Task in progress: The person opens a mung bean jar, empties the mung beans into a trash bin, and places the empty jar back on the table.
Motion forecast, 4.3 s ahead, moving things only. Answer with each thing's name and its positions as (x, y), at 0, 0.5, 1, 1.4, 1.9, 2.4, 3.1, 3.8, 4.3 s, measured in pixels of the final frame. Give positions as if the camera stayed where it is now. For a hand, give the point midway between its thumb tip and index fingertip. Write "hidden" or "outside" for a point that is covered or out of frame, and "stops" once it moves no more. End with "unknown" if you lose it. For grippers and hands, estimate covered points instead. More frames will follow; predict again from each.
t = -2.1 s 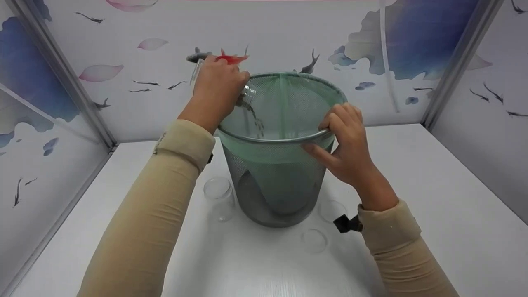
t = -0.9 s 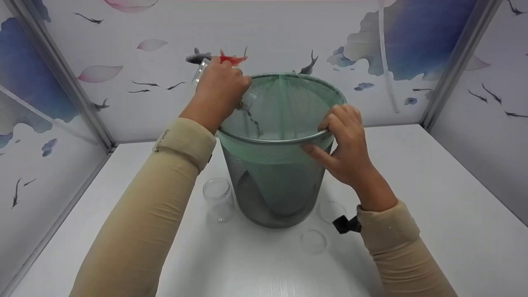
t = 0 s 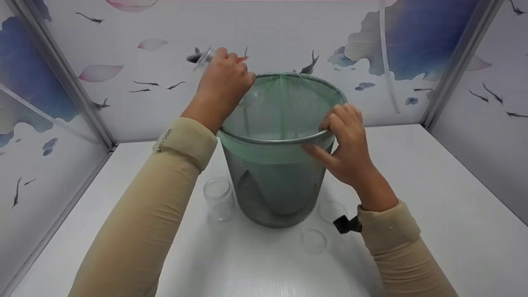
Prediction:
clear plastic mung bean jar: (226, 78) (227, 76) (225, 77) (232, 72) (222, 72) (198, 76) (181, 112) (179, 142) (177, 163)
left hand: (239, 84) (238, 85) (238, 86) (250, 74) (239, 70) (213, 76) (199, 101) (196, 131) (196, 150)

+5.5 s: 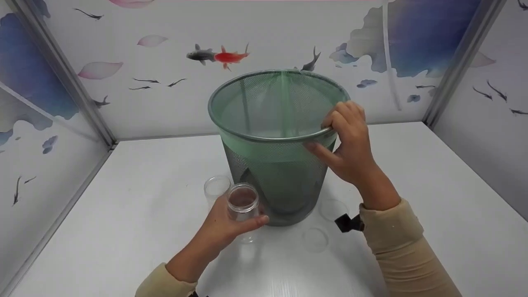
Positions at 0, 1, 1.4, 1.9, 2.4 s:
clear plastic mung bean jar: (244, 213) (266, 235) stops
left hand: (267, 207) (284, 229) (284, 228) (266, 210) (211, 169)

